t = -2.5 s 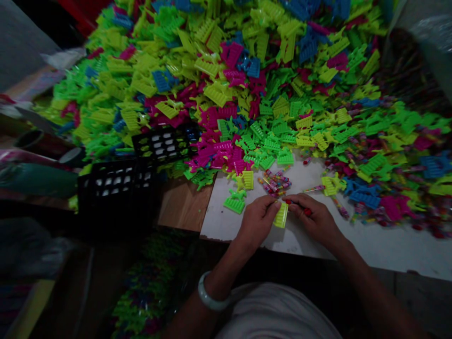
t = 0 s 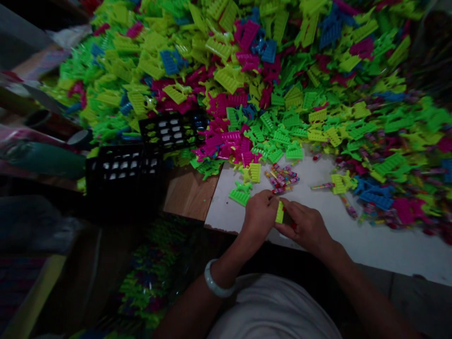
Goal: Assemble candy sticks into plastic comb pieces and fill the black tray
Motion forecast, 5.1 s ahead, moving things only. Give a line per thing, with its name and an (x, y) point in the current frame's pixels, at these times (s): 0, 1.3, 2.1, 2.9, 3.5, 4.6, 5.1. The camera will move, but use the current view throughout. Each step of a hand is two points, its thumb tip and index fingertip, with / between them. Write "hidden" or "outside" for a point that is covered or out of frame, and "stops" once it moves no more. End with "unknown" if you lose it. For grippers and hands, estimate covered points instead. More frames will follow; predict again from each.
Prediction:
yellow plastic comb piece: (280, 212) (329, 159) stops
green plastic comb piece: (240, 194) (266, 202) (275, 204) (280, 197) (281, 204) (358, 134) (358, 134)
yellow plastic comb piece: (252, 172) (252, 172) (252, 172) (252, 172) (252, 172) (249, 175) (275, 200)
red-tipped candy stick: hidden hidden hidden hidden hidden (293, 173) (301, 190)
left hand: (276, 198)/(278, 208) (270, 204)/(266, 199) (276, 203)/(273, 203) (278, 194)/(279, 195) (276, 197)/(277, 206) (253, 181)/(246, 164) (281, 194)/(276, 194)
right hand: (275, 223)/(277, 200) (285, 209)/(283, 203) (289, 212)/(280, 199) (280, 208)/(287, 190) (276, 214)/(284, 192) (294, 174)/(294, 172) (305, 193)/(302, 187)

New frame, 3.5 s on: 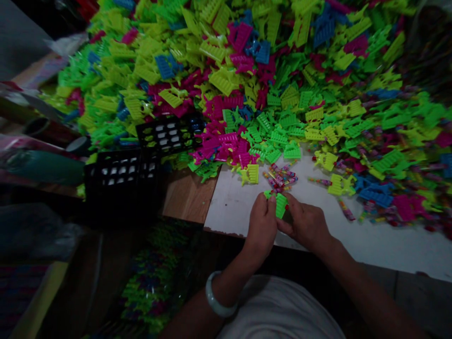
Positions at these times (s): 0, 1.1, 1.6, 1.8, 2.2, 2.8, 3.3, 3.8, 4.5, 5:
green plastic comb piece: (279, 204) (353, 132) (353, 132) (353, 132) (353, 132) (353, 132) (353, 132) hidden hidden hidden
yellow plastic comb piece: (251, 173) (247, 176) (274, 201) (275, 202) (275, 202) (278, 204) (274, 203) (350, 153) (359, 159) (359, 159)
pink plastic comb piece: hidden hidden (248, 161) (248, 161) (248, 161) (248, 161) (248, 161) (248, 161) (251, 167) (261, 181)
red-tipped candy stick: hidden (290, 173) (299, 189) (291, 193) (288, 196) (288, 198) hidden hidden hidden hidden
left hand: (274, 198)/(276, 206) (252, 182)/(243, 166) (279, 195)/(274, 195) (282, 196)/(276, 197) (280, 196)/(275, 198) (278, 193)/(274, 197) (272, 193)/(270, 199) (257, 178)/(255, 177) (249, 175)/(249, 175) (259, 185)/(256, 170)
right hand: (275, 215)/(282, 192) (292, 174)/(291, 172) (303, 193)/(301, 187) (296, 201)/(287, 193) (291, 203)/(283, 196) (274, 218)/(284, 197) (269, 214)/(279, 197) (329, 177)/(374, 146) (282, 184)/(273, 181) (280, 180)/(272, 177)

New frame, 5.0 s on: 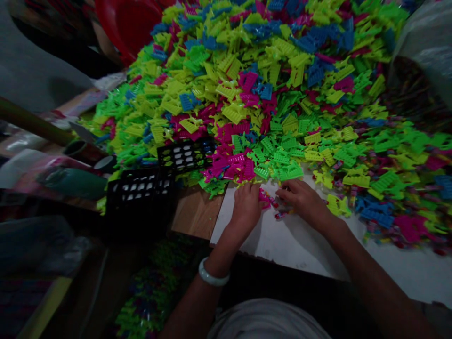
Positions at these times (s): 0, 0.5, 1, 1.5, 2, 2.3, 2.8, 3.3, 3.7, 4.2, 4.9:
pink plastic comb piece: (264, 198) (268, 213) (272, 216) (273, 219) (279, 220) (276, 220) (315, 191) (319, 194) stops
pink plastic comb piece: hidden hidden hidden hidden hidden hidden (245, 170) (245, 170) (257, 181) (264, 200) (275, 206)
red-tipped candy stick: (281, 192) (283, 208) (284, 211) (283, 217) hidden hidden hidden hidden hidden hidden hidden
red-tipped candy stick: hidden hidden hidden hidden hidden hidden hidden (278, 207) (275, 212) (282, 210) (293, 207)
left hand: (262, 202)/(260, 188) (267, 205)/(265, 207) (272, 209)/(269, 212) (270, 208)/(269, 213) (273, 209)/(273, 214) (271, 210)/(270, 216) (264, 198)/(264, 195) (259, 195)/(259, 187) (263, 188)/(258, 178) (262, 205)/(265, 193) (262, 199)/(277, 204)
right hand: (282, 197)/(275, 194) (286, 214)/(278, 207) (287, 216)/(281, 209) (281, 218)/(276, 210) (272, 230)/(285, 214) (271, 230)/(281, 212) (309, 205)/(327, 177) (287, 211)/(282, 206) (283, 214)/(281, 212) (282, 219)/(279, 216) (288, 210)/(287, 210)

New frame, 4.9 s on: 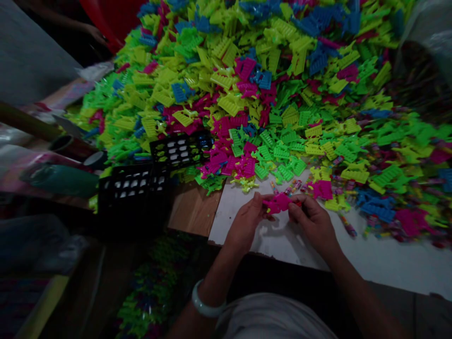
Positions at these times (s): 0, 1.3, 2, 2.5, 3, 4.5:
pink plastic comb piece: (277, 202) (276, 216) (279, 216) (340, 172) (351, 164) (351, 164)
pink plastic comb piece: hidden (246, 167) (246, 167) (246, 167) (252, 177) (279, 214)
red-tipped candy stick: (295, 202) (286, 208) hidden hidden hidden hidden
red-tipped candy stick: hidden hidden hidden hidden (289, 193) (295, 208)
left hand: (263, 195)/(278, 200) (277, 210)/(275, 211) (278, 207)/(276, 208) (266, 183)/(258, 174) (256, 188)/(257, 178) (277, 207)/(280, 209)
right hand: (290, 206)/(288, 206) (289, 217)/(280, 205) (274, 228)/(282, 195) (324, 193)/(356, 162) (288, 204)/(284, 201) (292, 215)/(288, 210)

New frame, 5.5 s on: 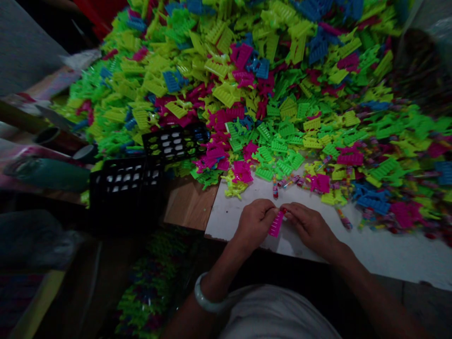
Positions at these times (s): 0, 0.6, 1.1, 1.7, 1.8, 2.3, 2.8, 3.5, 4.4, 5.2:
pink plastic comb piece: (276, 222) (282, 224) (279, 222) (276, 224) (280, 220) (356, 148) hidden hidden hidden hidden
yellow plastic comb piece: (237, 188) (237, 188) (237, 188) (237, 188) (237, 188) (239, 188) (253, 195) (266, 208) (275, 212) (277, 213)
yellow plastic comb piece: hidden hidden hidden hidden hidden hidden (253, 205) hidden (243, 203) (243, 203)
red-tipped candy stick: (275, 188) (275, 188) (275, 188) (275, 188) (275, 188) (276, 187) (277, 194) (281, 220) (283, 203) hidden
left hand: (277, 209)/(278, 219) (280, 210)/(280, 221) (277, 209)/(279, 218) (275, 210)/(278, 219) (277, 204)/(282, 213) (239, 192)/(232, 182) (245, 201)/(245, 192) (268, 200)/(268, 193) (272, 204)/(276, 204) (272, 206)/(273, 204)
right hand: (288, 216)/(279, 213) (276, 235)/(284, 220) (271, 233)/(276, 207) (269, 233)/(270, 206) (276, 230)/(277, 201) (284, 195)/(272, 190) (276, 197)/(271, 192) (279, 222)/(273, 212) (286, 209)/(276, 203) (270, 224)/(275, 193)

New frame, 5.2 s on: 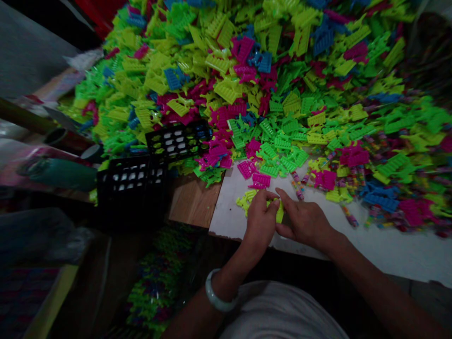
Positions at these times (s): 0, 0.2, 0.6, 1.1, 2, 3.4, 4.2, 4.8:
yellow plastic comb piece: (280, 211) (280, 209) (353, 157) (339, 184) (339, 184) (339, 184) hidden hidden
pink plastic comb piece: (261, 181) (261, 181) (261, 181) (263, 181) (285, 212) (283, 219) (359, 149) (361, 130)
green plastic comb piece: hidden hidden hidden (275, 170) (275, 170) (275, 170) (277, 169) (280, 183)
red-tipped candy stick: (297, 188) (297, 188) (297, 188) (298, 192) (298, 197) (290, 212) hidden hidden
left hand: (275, 204)/(276, 201) (276, 201)/(279, 200) (260, 182)/(256, 168) (264, 184)/(262, 177) (286, 198)/(282, 205) (282, 203)/(281, 211) (285, 181)/(284, 168) (265, 190)/(270, 180)
right hand: (273, 221)/(277, 190) (273, 219)/(276, 190) (335, 180)/(334, 161) (289, 198)/(282, 192) (294, 203)/(287, 198) (274, 235)/(285, 212) (337, 173)/(374, 139) (313, 183)/(301, 174)

